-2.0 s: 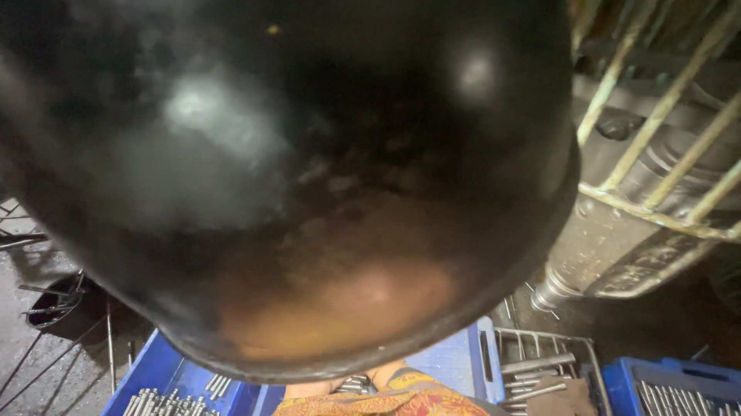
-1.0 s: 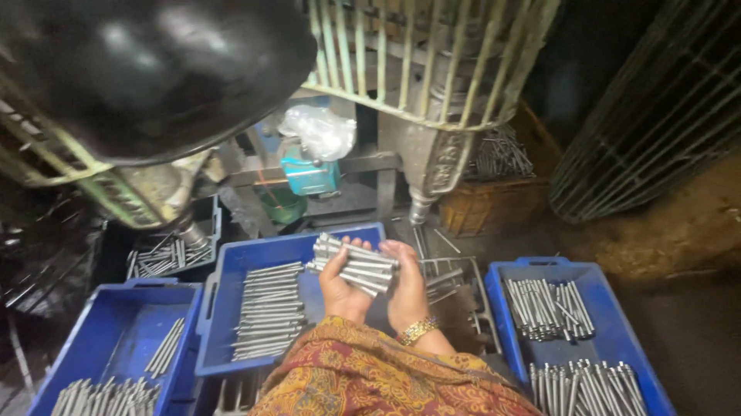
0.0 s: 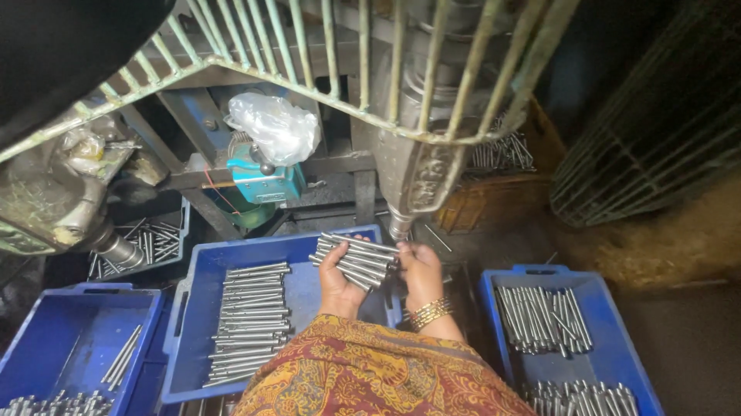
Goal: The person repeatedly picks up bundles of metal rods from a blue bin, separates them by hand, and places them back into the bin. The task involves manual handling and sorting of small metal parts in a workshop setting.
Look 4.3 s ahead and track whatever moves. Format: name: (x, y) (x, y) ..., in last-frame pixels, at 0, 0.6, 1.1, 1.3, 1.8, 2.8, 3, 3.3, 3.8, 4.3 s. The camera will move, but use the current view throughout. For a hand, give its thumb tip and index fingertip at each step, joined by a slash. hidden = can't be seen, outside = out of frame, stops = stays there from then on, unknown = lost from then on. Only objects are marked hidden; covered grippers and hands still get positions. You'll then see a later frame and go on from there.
bundle of steel rods: hidden hidden hidden hidden hidden hidden hidden hidden (447, 252) (422, 269)
steel rod: (361, 243) (378, 241) (380, 240) (429, 254) (415, 279) (424, 269) (425, 268) (424, 268) hidden hidden
right hand: (401, 246)/(398, 245) (414, 241)/(414, 238) (420, 235)/(416, 240) (454, 237)/(446, 242) (408, 245)/(402, 243) (421, 235)/(419, 240) (420, 237)/(420, 241) (415, 249)/(422, 246) (459, 226)/(450, 237) (410, 243)/(416, 243)

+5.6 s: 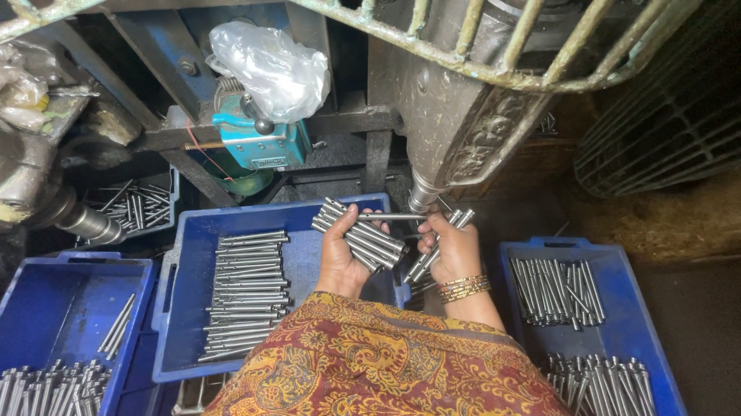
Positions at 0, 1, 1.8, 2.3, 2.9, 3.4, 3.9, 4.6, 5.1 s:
bundle of steel rods: (439, 246) (428, 262) (438, 246) (438, 243) (433, 249) (439, 242) (436, 243) (429, 264) (436, 245)
left hand: (358, 208)/(358, 210) (367, 208)/(358, 211) (372, 210)/(361, 210) (375, 211)/(360, 208) (363, 212)/(368, 205) (367, 210)/(358, 214) (368, 213)/(358, 214) (362, 218)/(346, 210) (371, 220)/(358, 209)
right hand: (425, 210)/(429, 218) (402, 239)/(408, 237) (423, 211)/(429, 219) (421, 223)/(432, 218) (417, 218)/(421, 221) (426, 216)/(429, 221) (424, 218)/(428, 222) (422, 222)/(426, 234) (423, 220)/(429, 220)

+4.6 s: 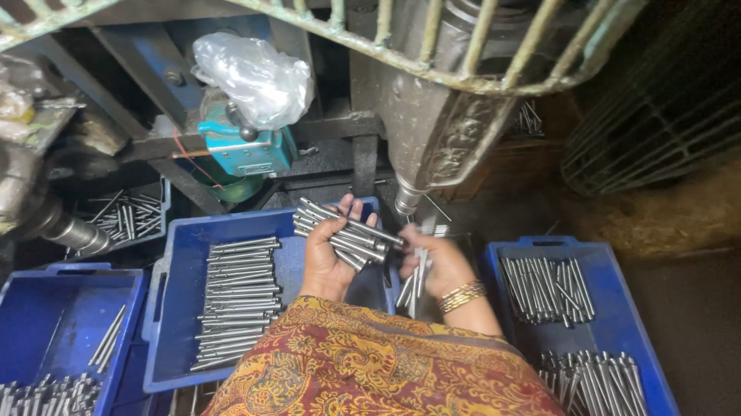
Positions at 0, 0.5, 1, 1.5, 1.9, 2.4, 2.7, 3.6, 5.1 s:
bundle of steel rods: (418, 266) (424, 246) (426, 243) (414, 267) (426, 250) (423, 249) (427, 247) stops
left hand: (350, 222)/(334, 215) (359, 223)/(346, 213) stops
right hand: (410, 224)/(414, 236) (410, 223)/(417, 222) (413, 219)/(422, 215) (383, 248)/(391, 242) (418, 215)/(421, 225) (411, 222)/(418, 223) (413, 225)/(424, 225) (409, 224)/(414, 225) (414, 223)/(424, 225)

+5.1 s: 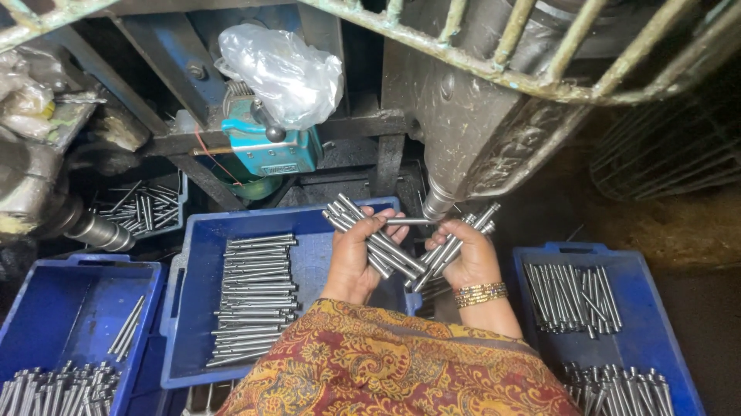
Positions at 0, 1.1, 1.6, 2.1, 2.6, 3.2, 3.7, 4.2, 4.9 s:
bundle of steel rods: (370, 238) (365, 236) (363, 237) (359, 235) (353, 231) (355, 236) (355, 237) (355, 236) (368, 238)
bundle of steel rods: (452, 248) (454, 250) (453, 252) (456, 248) (438, 265) (452, 244) (451, 245) (452, 242) (432, 251)
left hand: (386, 220)/(371, 211) (377, 213)/(366, 213) (374, 212)/(361, 215) (372, 211)/(363, 214) (352, 204)/(358, 208) (370, 213)/(359, 209) (369, 207)/(364, 212) (375, 215)/(370, 217) (384, 218)/(375, 208)
right hand: (437, 225)/(447, 227) (436, 229)/(441, 230) (436, 225)/(442, 226) (437, 226)/(445, 227) (423, 239)/(424, 237) (437, 222)/(442, 220) (435, 221)/(444, 222) (437, 222)/(444, 222) (411, 239)/(410, 230)

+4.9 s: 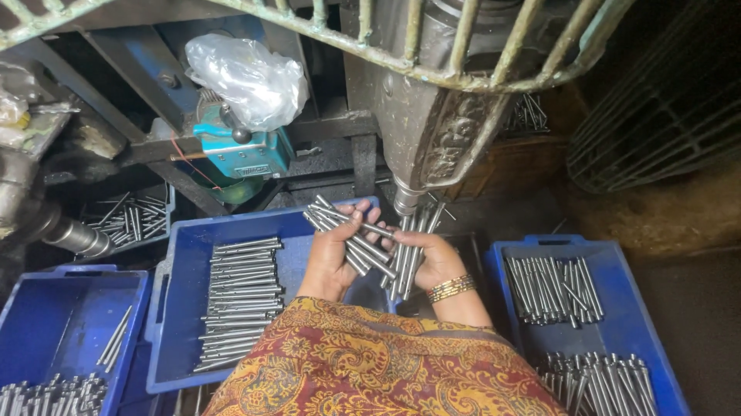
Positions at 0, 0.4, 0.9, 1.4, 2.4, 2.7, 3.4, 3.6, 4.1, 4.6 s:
bundle of steel rods: (348, 237) (336, 236) (335, 235) (355, 251) (344, 234) (342, 239) (344, 246) (358, 247) (341, 233) (338, 230)
bundle of steel rods: (412, 248) (434, 240) (434, 239) (435, 237) (433, 240) (429, 242) (426, 243) (427, 237) (426, 244) (435, 241)
left hand: (363, 217)/(355, 208) (348, 212)/(344, 209) (350, 215)/(345, 209) (373, 234)/(373, 226) (354, 210)/(349, 217) (351, 210)/(343, 220) (367, 221)/(361, 221) (386, 237)/(382, 232) (357, 213)/(352, 200) (351, 203)/(353, 209)
right hand: (391, 236)/(391, 229) (413, 224)/(422, 222) (413, 224)/(425, 221) (421, 220)/(423, 220) (420, 219)/(422, 217) (421, 213)/(421, 218) (419, 215)/(420, 218) (412, 222)/(413, 220) (407, 229)/(409, 226) (420, 221)/(425, 220)

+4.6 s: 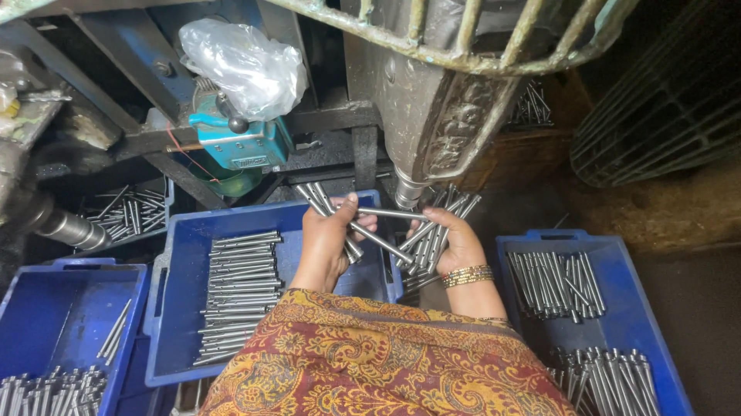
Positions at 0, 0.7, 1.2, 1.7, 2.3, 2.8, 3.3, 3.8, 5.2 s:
bundle of steel rods: (338, 224) (339, 227) (337, 225) (338, 234) (322, 217) (329, 220) (330, 222) (352, 218) (355, 235)
bundle of steel rods: (437, 235) (433, 235) (432, 235) (426, 231) (422, 235) (426, 233) (430, 231) (411, 241) (423, 233)
left hand: (351, 196)/(353, 203) (351, 198)/(354, 203) (347, 197)/(351, 202) (364, 212)/(364, 215) (351, 204)/(332, 196) (354, 197)/(338, 201) (360, 199)/(345, 204) (366, 208)/(366, 185) (384, 228)/(386, 213)
right hand: (421, 214)/(427, 214) (419, 211)/(425, 214) (420, 211)/(425, 216) (417, 208)/(416, 211) (407, 222)/(407, 218) (420, 208)/(420, 211) (419, 211)/(418, 211) (401, 230)/(402, 220) (410, 220)/(412, 216)

